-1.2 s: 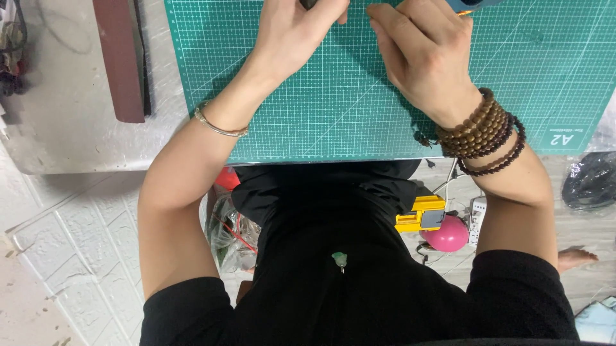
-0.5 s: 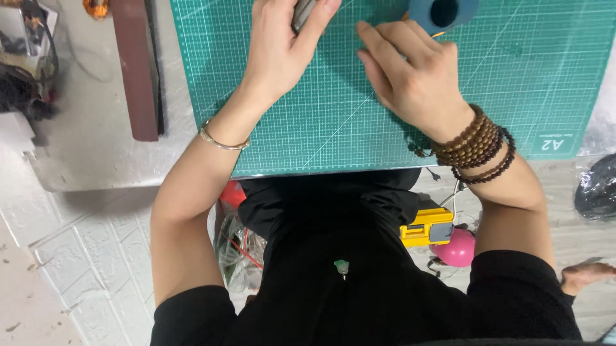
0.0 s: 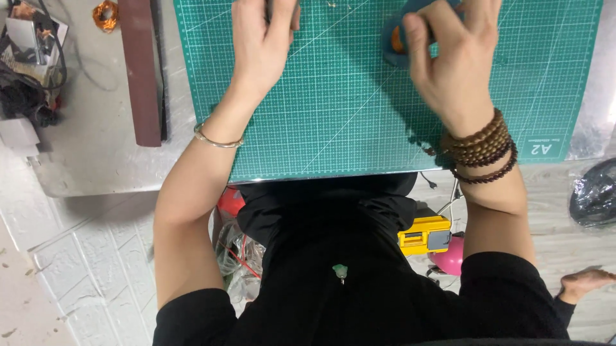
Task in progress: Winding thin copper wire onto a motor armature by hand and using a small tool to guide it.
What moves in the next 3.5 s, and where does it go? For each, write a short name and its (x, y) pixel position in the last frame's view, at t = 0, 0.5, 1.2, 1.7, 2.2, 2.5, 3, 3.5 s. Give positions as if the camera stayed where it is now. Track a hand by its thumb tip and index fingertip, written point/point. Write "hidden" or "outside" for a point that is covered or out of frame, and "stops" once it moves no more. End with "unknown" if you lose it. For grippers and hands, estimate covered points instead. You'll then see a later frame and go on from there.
motor armature with copper windings: (283, 12) outside (310, 21) (321, 25) (322, 22) (328, 38) (340, 82) (348, 98)
blue spool of copper wire: (410, 37) (418, 32) (474, 25) (474, 25) (474, 25) (474, 25) hidden hidden
left hand: outside/(295, 25) outside outside/(327, 11) (326, 41)/(349, 16) (328, 34)/(336, 34) (330, 43)/(337, 16) (345, 93)/(343, 74) (352, 110)/(335, 88)
right hand: (414, 11)/(422, 28) (444, 4)/(457, 35) (381, 26)/outside (348, 57)/(349, 57) (347, 59)/(354, 57) (354, 65)/(368, 75) (361, 73)/(365, 72) (364, 78)/(367, 82)

